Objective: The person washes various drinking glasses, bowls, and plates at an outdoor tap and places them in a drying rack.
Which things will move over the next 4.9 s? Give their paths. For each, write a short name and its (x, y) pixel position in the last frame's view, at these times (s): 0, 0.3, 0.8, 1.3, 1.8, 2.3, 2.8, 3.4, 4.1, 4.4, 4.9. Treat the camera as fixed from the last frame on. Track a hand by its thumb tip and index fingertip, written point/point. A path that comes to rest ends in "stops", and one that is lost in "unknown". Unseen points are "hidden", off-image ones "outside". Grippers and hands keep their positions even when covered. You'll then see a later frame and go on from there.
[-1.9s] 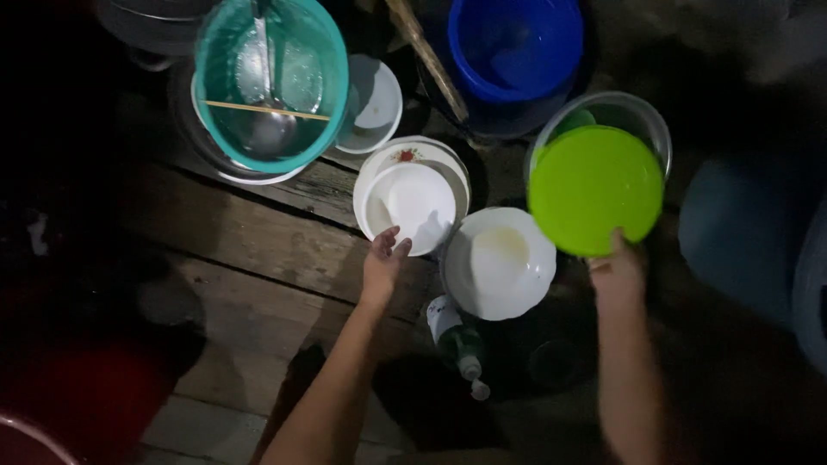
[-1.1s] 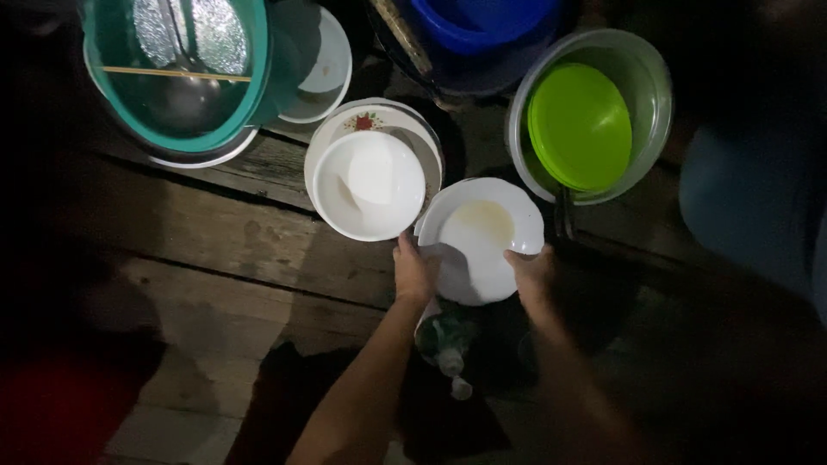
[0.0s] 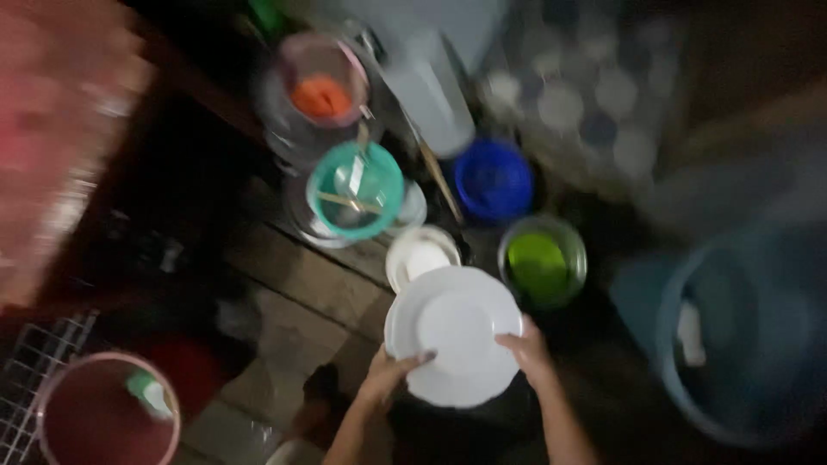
white scalloped plates: (454, 336) (299, 236) outside outside hidden hidden hidden hidden hidden hidden hidden
blue-rimmed white bowl: (469, 298) (469, 298) (469, 298) (469, 298) (469, 298) (446, 307) (443, 318) (439, 322) (370, 305) (326, 263) (293, 259)
white plastic bowl: (424, 260) (424, 260) (424, 260) (424, 260) (424, 260) (424, 260) (424, 260) (424, 260) (424, 260) (398, 260) (519, 243)
left hand: (426, 354)/(409, 336) (281, 289)/(269, 270) (3, 159)/(6, 159) outside (360, 246)/(362, 230) (418, 320)/(402, 292) (424, 320)/(396, 298) (421, 325)/(416, 303) (329, 307)/(336, 289) (292, 294)/(290, 268) (281, 293)/(270, 274)
right hand: (497, 336)/(501, 314) (381, 215)/(384, 189) (263, 151)/(263, 150) (316, 179)/(316, 177) (453, 316)/(456, 313) (460, 319)/(476, 300) (440, 332)/(452, 310) (451, 318)/(449, 314) (455, 279)/(455, 278) (416, 269)/(426, 266) (519, 269)/(531, 268)

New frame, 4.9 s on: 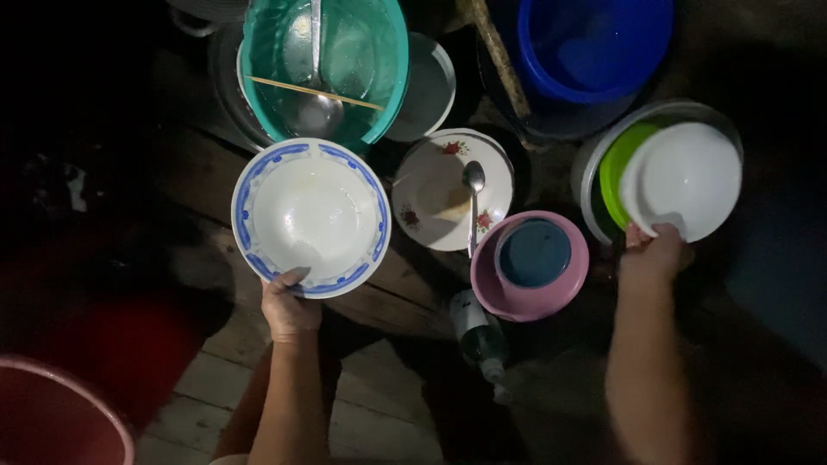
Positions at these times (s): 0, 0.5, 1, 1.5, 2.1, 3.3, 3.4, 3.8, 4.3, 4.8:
blue-rimmed white bowl: (311, 218) (340, 225) (345, 226) (352, 227) (393, 222) (307, 356) (215, 395) hidden hidden hidden
white plastic bowl: (681, 182) (667, 156) stops
white plates with red flowers: (451, 190) (451, 190) (451, 190) (452, 178) (418, 198) (262, 369) (134, 421) hidden hidden hidden
metal spoon: (474, 200) (474, 200) (593, 212) hidden hidden hidden hidden hidden hidden hidden
left hand: (300, 274)/(280, 242) (314, 274)/(304, 244) (312, 274)/(304, 244) (315, 269)/(309, 236) (359, 247)/(355, 229) (252, 403)/(248, 351) (160, 454)/(161, 386) unknown
right hand: (661, 220)/(679, 217) (510, 198)/(535, 183) (568, 206)/(587, 185) (494, 184)/(515, 160) (460, 202)/(482, 179) (396, 304)/(418, 252) (340, 316)/(364, 242) unknown

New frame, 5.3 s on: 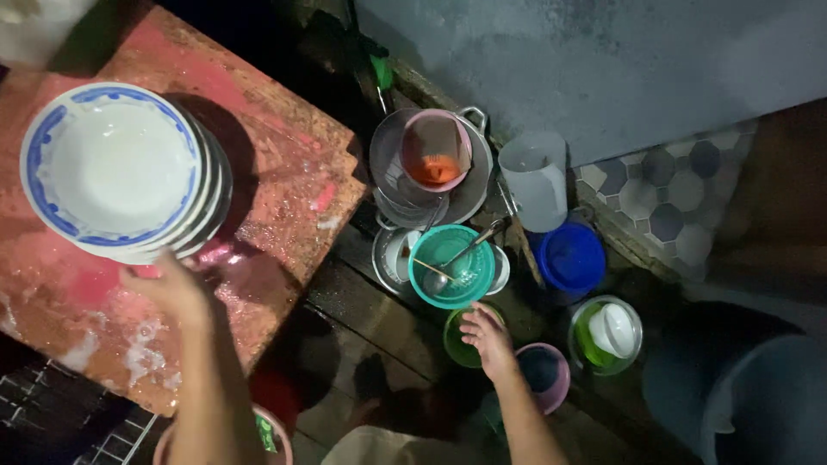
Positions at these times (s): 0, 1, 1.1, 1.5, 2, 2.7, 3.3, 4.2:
teal basin with ladle and chopsticks: (452, 266) (447, 259) (448, 262) (451, 332) (429, 368) (400, 359) (445, 295) (461, 322)
pink plastic bowl: (538, 377) (538, 377) (538, 377) (538, 377) (538, 377) (538, 377) (559, 384) (497, 336)
left hand: (170, 245)/(128, 255) (405, 304)/(394, 292) (403, 306)/(395, 293) (403, 322)/(395, 319) (383, 361)/(382, 360) (360, 365)/(356, 370) (407, 316)/(404, 309) (427, 333)/(420, 317)
right hand: (477, 309)/(471, 302) (467, 282)/(473, 278) (468, 287)/(471, 283) (471, 356)/(470, 349) (451, 376)/(453, 373) (474, 360)/(465, 358) (509, 368)/(502, 367) (508, 361)/(510, 367)

